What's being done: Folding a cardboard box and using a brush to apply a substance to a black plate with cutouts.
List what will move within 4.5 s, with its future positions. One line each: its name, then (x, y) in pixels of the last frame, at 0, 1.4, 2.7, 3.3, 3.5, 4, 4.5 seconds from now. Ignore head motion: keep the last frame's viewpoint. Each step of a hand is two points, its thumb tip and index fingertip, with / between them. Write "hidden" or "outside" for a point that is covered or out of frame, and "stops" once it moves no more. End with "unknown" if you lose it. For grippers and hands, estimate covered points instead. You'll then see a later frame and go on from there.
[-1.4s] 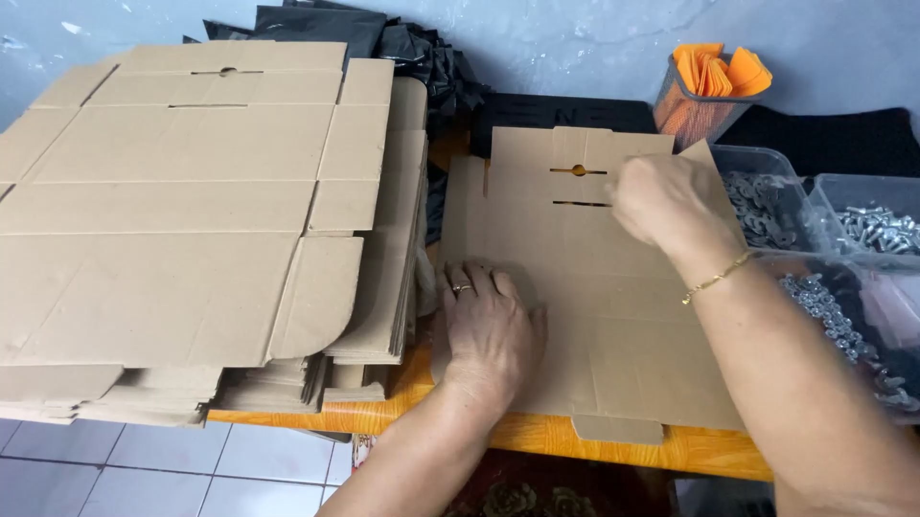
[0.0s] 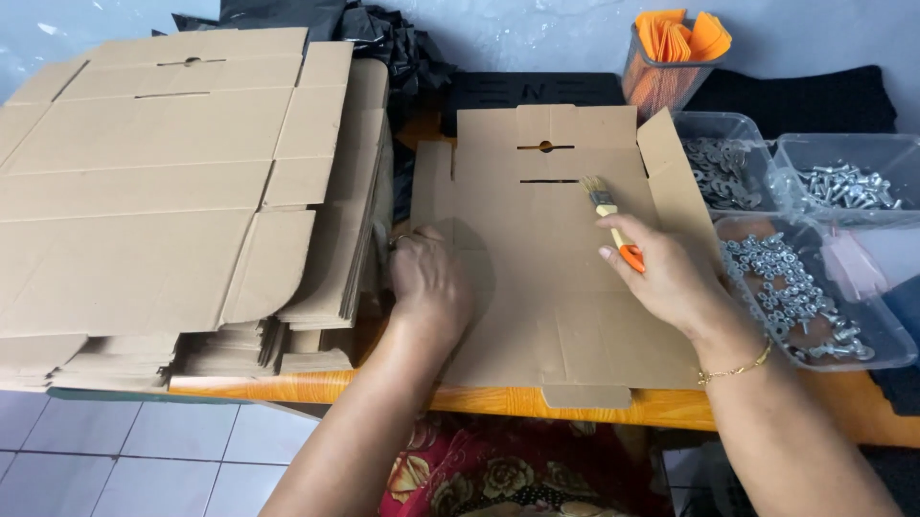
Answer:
paintbrush with cream and orange handle: (612, 224) (623, 247) (678, 331) (686, 403) (729, 359) (797, 361) (694, 342)
left hand: (449, 273)/(419, 240) (490, 292)/(455, 244) (503, 292)/(459, 276) (514, 302)/(461, 286) (520, 385)/(476, 253) (528, 333)/(490, 336) (521, 338)/(499, 321)
right hand: (605, 256)/(598, 225) (597, 250)/(595, 243) (680, 352)/(687, 340) (694, 438)/(677, 418) (714, 380)/(718, 365) (828, 369)/(802, 356) (654, 353)/(665, 342)

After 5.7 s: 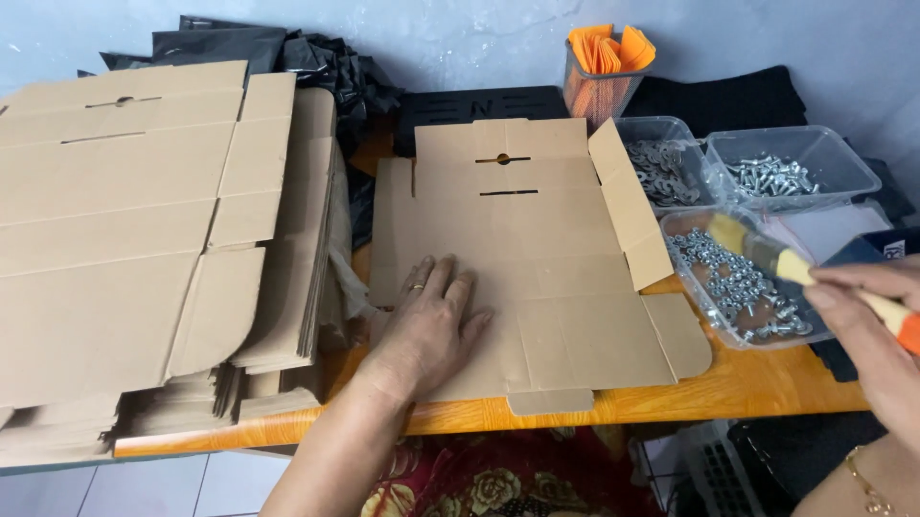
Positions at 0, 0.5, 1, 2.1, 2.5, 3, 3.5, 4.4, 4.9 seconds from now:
brown die-cut cardboard box: (520, 261) (522, 261) (525, 264) (545, 244) (617, 221) (597, 175) (605, 180) (624, 147) (548, 189)
paintbrush with cream and orange handle: (805, 273) (802, 314) (800, 339) stops
left hand: (486, 311)/(471, 277) (497, 320)/(471, 274) (466, 294)/(426, 269) (486, 323)/(450, 265) (520, 433)/(498, 299) (575, 382)/(567, 290) (507, 216)/(472, 200) (416, 138)/(398, 164) (458, 210)/(438, 189)

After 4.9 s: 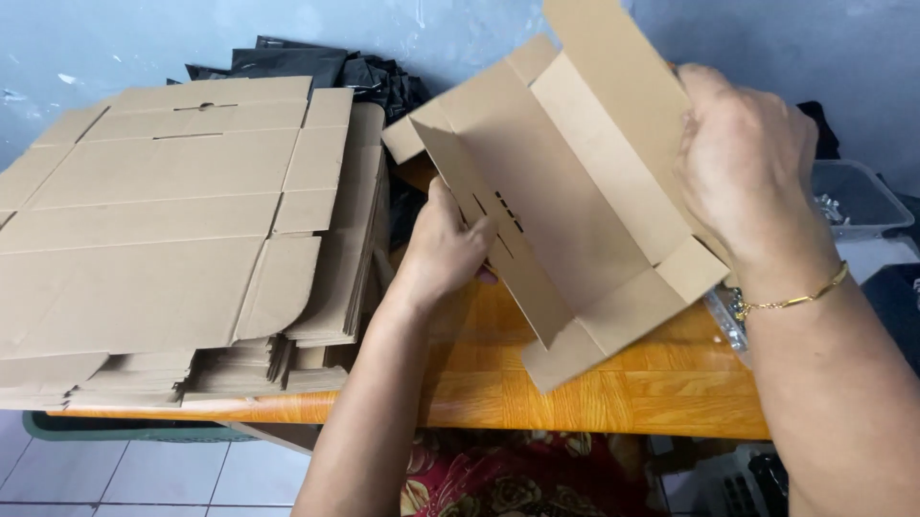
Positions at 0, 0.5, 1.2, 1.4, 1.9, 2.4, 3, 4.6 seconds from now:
brown die-cut cardboard box: (575, 201) (545, 199) (557, 213) (555, 218) (560, 225) (559, 220) (555, 228) (556, 254)
left hand: (491, 215)/(474, 196) (498, 302)/(465, 276) (501, 284)/(467, 266) (478, 277)/(434, 244) (471, 274)/(444, 257) (455, 262)/(430, 232) (420, 280)/(421, 264) (473, 386)/(530, 350)
right hand: (699, 110)/(680, 81) (571, 75)/(553, 55) (584, 307)/(583, 306) (594, 300)/(640, 305) (657, 331)/(643, 284) (696, 371)/(702, 306) (723, 398)/(675, 354) unknown

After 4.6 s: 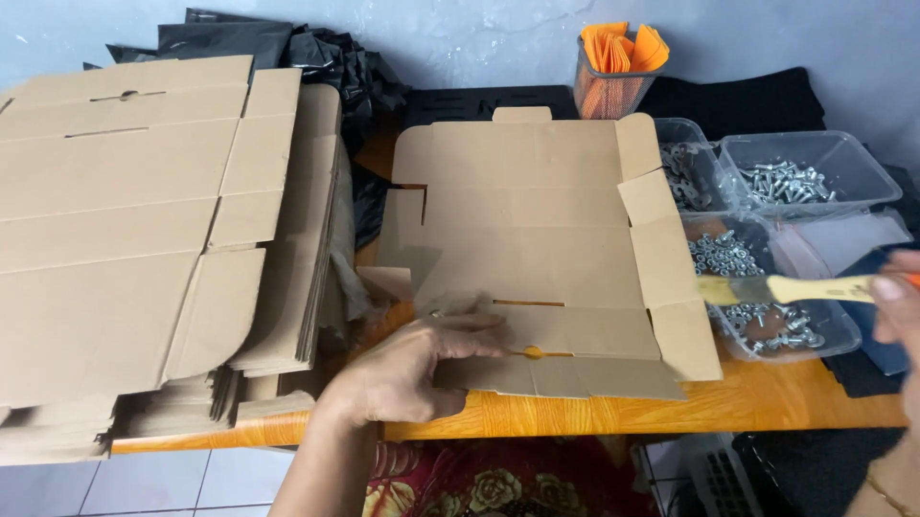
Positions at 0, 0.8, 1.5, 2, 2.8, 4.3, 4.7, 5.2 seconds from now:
brown die-cut cardboard box: (535, 251) (533, 260) (528, 259) (526, 254) (513, 262) (520, 254) (523, 268) (520, 251)
paintbrush with cream and orange handle: hidden (651, 241) (615, 275) (538, 265) (488, 215) (553, 215) (501, 252) (486, 297)
left hand: (451, 398)/(510, 356) (495, 369)/(485, 303) (489, 355)/(482, 302) (488, 353)/(479, 296) (489, 357)/(437, 251) (500, 332)/(471, 279) (451, 272)/(425, 243) (448, 266)/(432, 247)

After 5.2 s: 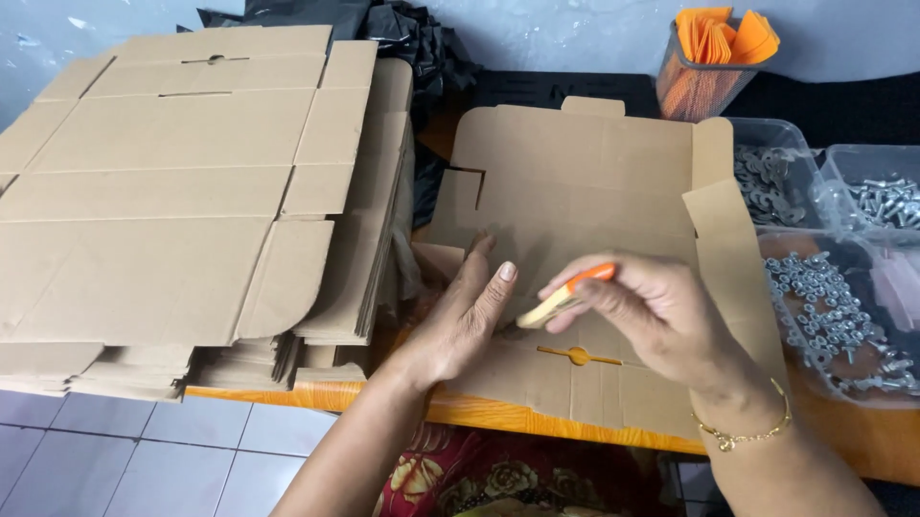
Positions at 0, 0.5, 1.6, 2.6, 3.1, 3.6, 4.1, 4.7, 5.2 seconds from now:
brown die-cut cardboard box: (589, 251) (586, 261) (576, 254) (577, 261) (584, 251) (585, 246) (593, 244) (598, 237) (594, 231)
paintbrush with cream and orange handle: (558, 300) (582, 250) (560, 316) (869, 364) (862, 324) stops
left hand: (513, 261)/(494, 236) (517, 269)/(496, 244) (508, 268)/(494, 242) (524, 421)/(548, 328) (523, 368)/(537, 365) (525, 352)/(517, 355) (524, 341)/(520, 337) (543, 264)/(491, 265) (541, 264)/(499, 211)
right hand: (576, 280)/(547, 280) (596, 243)/(577, 236) (590, 267)/(558, 276) (909, 382)/(875, 383) (877, 385)/(890, 345) (804, 403)/(773, 340) (730, 347)/(713, 324) (723, 350)/(722, 330) (709, 351)/(721, 326)

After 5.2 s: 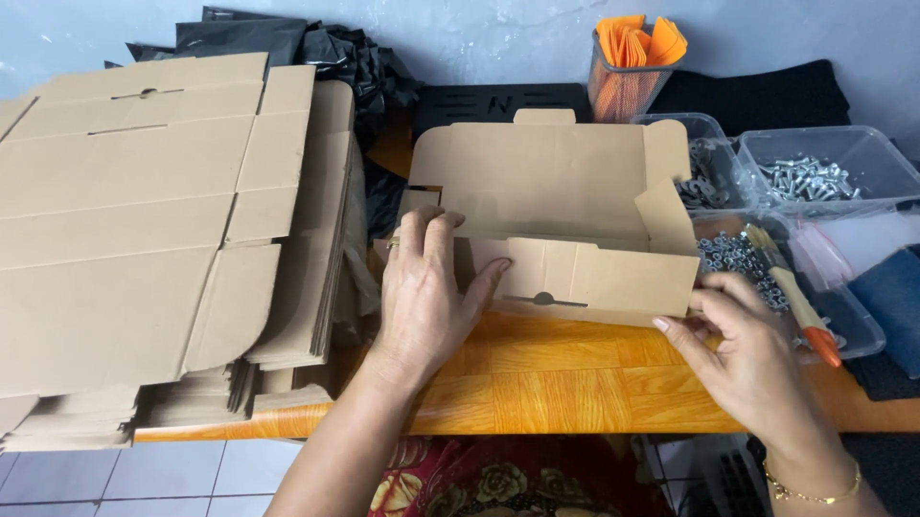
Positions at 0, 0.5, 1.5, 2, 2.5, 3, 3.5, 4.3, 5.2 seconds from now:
left hand: (502, 263)/(457, 216) (391, 282)/(377, 215) (418, 271)/(442, 264) (437, 266)/(464, 251) (487, 301)/(449, 245) (420, 316)/(445, 277) (424, 285)/(430, 266) (459, 281)/(439, 306) (496, 307)/(468, 302)
right hand: (666, 329)/(674, 304) (676, 314)/(684, 329) (691, 328)/(695, 316) (689, 322)/(709, 276) (677, 323)/(696, 324) (681, 315)/(693, 313) (686, 314)/(696, 306) (685, 302)/(695, 294) (638, 309)/(658, 304)

